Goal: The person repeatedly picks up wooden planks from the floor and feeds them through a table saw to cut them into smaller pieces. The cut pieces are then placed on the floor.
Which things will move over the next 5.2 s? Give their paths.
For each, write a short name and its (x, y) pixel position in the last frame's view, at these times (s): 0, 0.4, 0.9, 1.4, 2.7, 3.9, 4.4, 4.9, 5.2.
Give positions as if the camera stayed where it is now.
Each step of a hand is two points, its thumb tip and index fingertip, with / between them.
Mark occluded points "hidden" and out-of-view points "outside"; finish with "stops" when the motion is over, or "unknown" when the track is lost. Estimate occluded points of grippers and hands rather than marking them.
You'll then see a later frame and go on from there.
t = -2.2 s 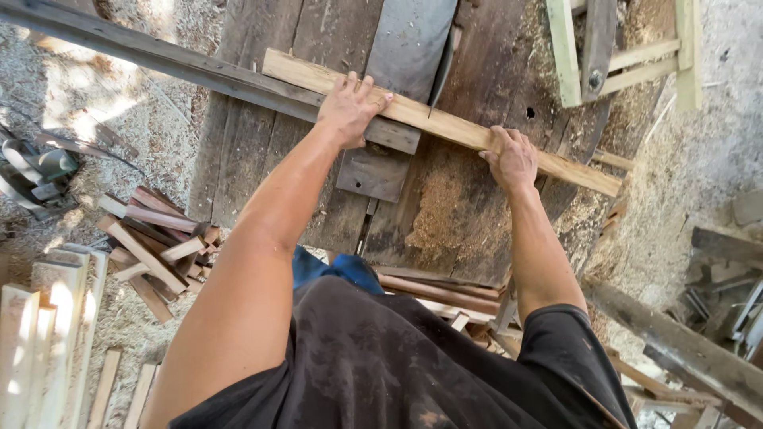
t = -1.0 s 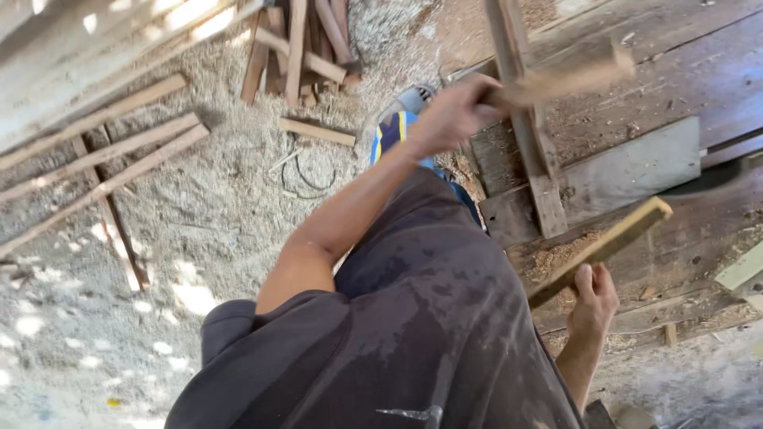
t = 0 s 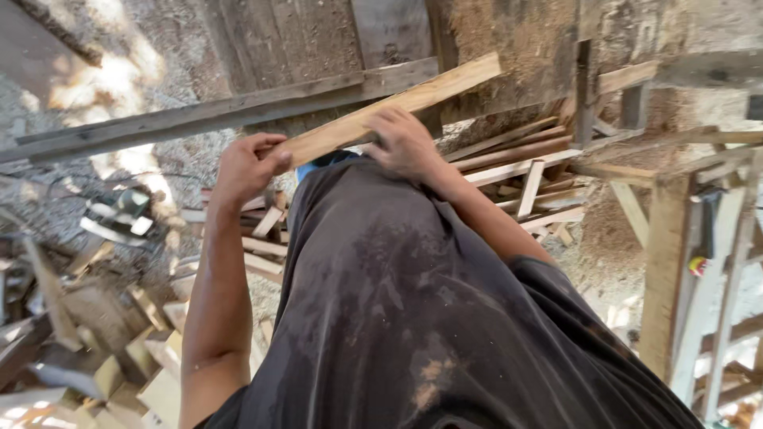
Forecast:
light wooden plank: (384, 112) (381, 111) (441, 52) (412, 59) (411, 51) (492, 83) (442, 65) hidden hidden
short cut wood piece: hidden hidden hidden hidden hidden (374, 28) (402, 55) hidden hidden
sliding saw fence with long gray wooden rail: (227, 112) (227, 112) (227, 112) (227, 112) (232, 106) (198, 98) stops
left hand: (286, 155)/(281, 139) (278, 151)/(274, 138) (303, 164)/(277, 121) (313, 99)/(310, 59) (387, 101)/(390, 39) (377, 30)/(361, 21) (391, 113)/(380, 86) outside (287, 249)/(282, 252)
right hand: (368, 148)/(368, 129) (433, 115)/(418, 118) (472, 52)/(464, 38) (461, 61)/(452, 63) (496, 46)/(492, 18) (501, 94)/(492, 80) (433, 93)/(423, 64) (436, 150)/(435, 146) (407, 178)/(414, 173)

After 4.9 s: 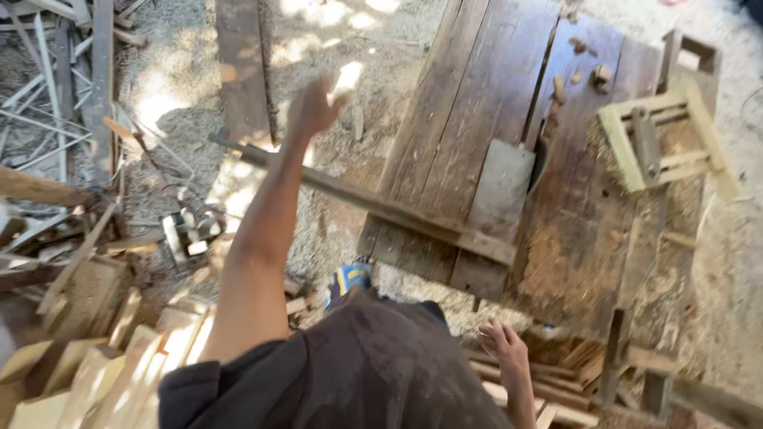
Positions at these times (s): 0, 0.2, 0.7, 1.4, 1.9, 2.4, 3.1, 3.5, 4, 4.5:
long wooden plank: hidden outside outside outside outside outside (356, 428) (395, 294) (400, 207) (421, 189)
left hand: (348, 94)/(329, 84) (321, 337)/(310, 339) outside outside outside outside (358, 348)/(346, 332) (305, 228)/(304, 227) (298, 208)/(302, 207) (306, 197)/(306, 196)
right hand: (492, 326)/(488, 325) (449, 341)/(453, 342) (390, 356)/(394, 350) outside outside (367, 421)/(373, 410) outside (513, 323)/(515, 314) (438, 254)/(461, 238) (435, 242)/(459, 229)

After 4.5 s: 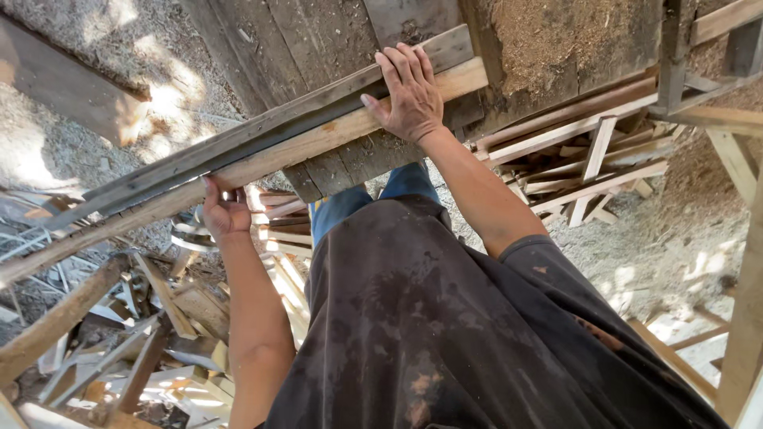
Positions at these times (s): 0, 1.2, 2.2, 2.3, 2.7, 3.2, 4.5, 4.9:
long wooden plank: (244, 173) (143, 2) (167, 234) (164, 241) hidden (580, 276) (574, 22) outside
sliding saw fence with long gray wooden rail: (268, 129) (193, 13) (257, 143) (255, 153) (255, 153) (255, 153) (280, 163) (266, 114)
left hand: (201, 173)/(203, 165) (123, 71)/(136, 73) (190, 187)/(191, 179) (182, 193)/(179, 184) unknown
right hand: (366, 98)/(380, 53) outside (378, 130)/(401, 77) (381, 143)/(404, 95) (260, 77)/outside unknown

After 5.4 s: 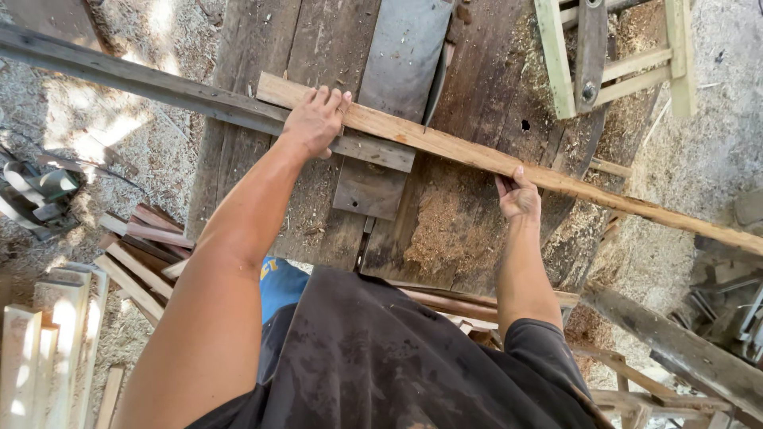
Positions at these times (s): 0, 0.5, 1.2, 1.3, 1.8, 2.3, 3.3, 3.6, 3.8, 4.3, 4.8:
long wooden plank: (513, 168) (555, 227) (500, 280) (479, 277) (449, 286) (452, 304) (460, 216) (453, 215) (478, 232) (485, 203) (496, 150)
short cut wood piece: hidden (340, 133) (284, 202) (169, 222) hidden hidden hidden hidden hidden hidden hidden
sliding saw fence with long gray wooden rail: (209, 101) (214, 126) (202, 200) (202, 200) (202, 200) (202, 200) (202, 200) (202, 200) (202, 200) (235, 159) (208, 86)
left hand: (325, 158)/(350, 88) (325, 175)/(349, 106) (254, 242)/(245, 226) (193, 279)/(187, 266) (50, 329)/(52, 334) (317, 311)/(308, 273) (341, 184)/(342, 169) (342, 179)/(343, 169) (344, 218)/(344, 177) (338, 208)/(371, 160) (350, 152)/(386, 100)
right hand: (520, 153)/(515, 149) (523, 212)/(510, 203) (471, 264)/(460, 257) (459, 261)/(448, 254) (431, 271)/(424, 266) (395, 288)/(380, 278) (498, 207)/(479, 201) (498, 213)/(480, 204) (492, 215)/(472, 212) (526, 200)/(512, 195) (540, 147)/(529, 141)

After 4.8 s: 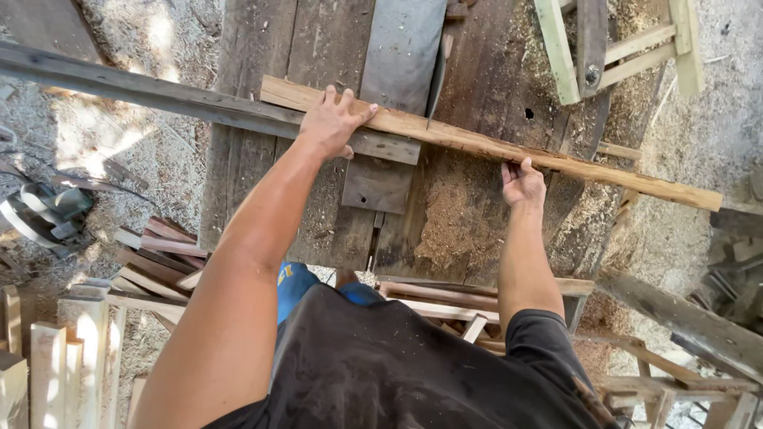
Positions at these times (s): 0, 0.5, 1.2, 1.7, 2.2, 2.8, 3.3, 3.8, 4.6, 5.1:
long wooden plank: (489, 145) (550, 232) (532, 262) (511, 255) (522, 260) (449, 264) (459, 212) (431, 209) (519, 144) (542, 262)
short cut wood piece: hidden (340, 143) (351, 212) (161, 207) hidden hidden hidden hidden hidden hidden
short cut wood piece: hidden hidden hidden hidden hidden hidden hidden hidden (343, 94) (329, 180)
sliding saw fence with long gray wooden rail: (212, 106) (199, 140) (197, 205) (197, 205) (197, 205) (197, 205) (197, 205) (197, 205) (211, 91) (179, 187)
left hand: (349, 157)/(379, 105) (343, 190)/(371, 141) (325, 215)/(334, 197) (206, 236)/(186, 204) (127, 59)/(99, 38) (364, 265)/(346, 253) (361, 183)/(351, 173) (343, 230)/(355, 183) (354, 135)/(382, 86) (344, 195)/(352, 181)
right hand: (531, 139)/(521, 134) (519, 225)/(512, 219) (479, 255)/(475, 252) (477, 250)/(470, 247) (479, 246)/(469, 240) (449, 257)/(430, 257) (505, 218)/(488, 211) (486, 210)/(469, 205) (505, 123)/(496, 121) (520, 246)/(512, 246)

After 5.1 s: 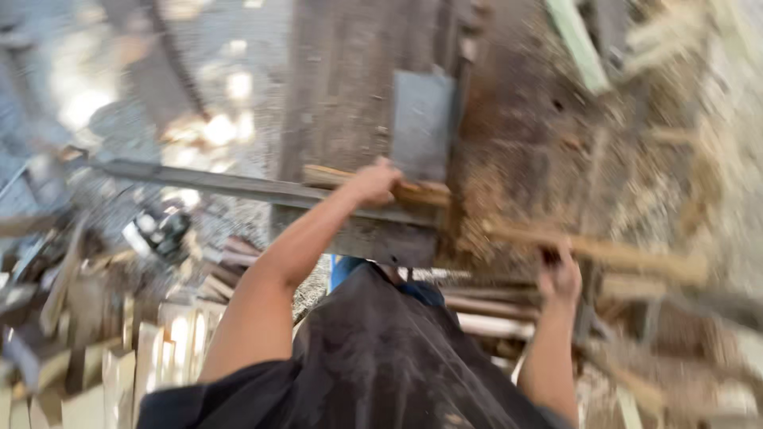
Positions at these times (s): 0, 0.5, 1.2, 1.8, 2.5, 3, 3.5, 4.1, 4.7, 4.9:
long wooden plank: (593, 250) (560, 264) (452, 196) (422, 202) (435, 206) (442, 138) (518, 128) (486, 253) (317, 262) hidden
short cut wood piece: hidden hidden hidden hidden hidden hidden (401, 110) (464, 178) (259, 186) hidden
sliding saw fence with long gray wooden rail: (256, 189) (256, 189) (256, 189) (256, 189) (273, 205) (276, 137) (273, 114) (255, 173) stops
left hand: (390, 198)/(397, 185) (323, 64)/(307, 54) (386, 188)/(393, 173) (394, 229)/(376, 176) (382, 235)/(403, 189) (391, 172)/(414, 120) (391, 150)/(415, 97) (441, 197)/(444, 189) outside outside
right hand: (567, 236)/(558, 237) (534, 258)/(523, 256) (523, 205)/(506, 201) (492, 204)/(484, 203) (506, 229)/(513, 195) (519, 165)/(519, 135) (518, 160)/(536, 155) (488, 258)/(482, 236) (229, 226)/(300, 55) unknown

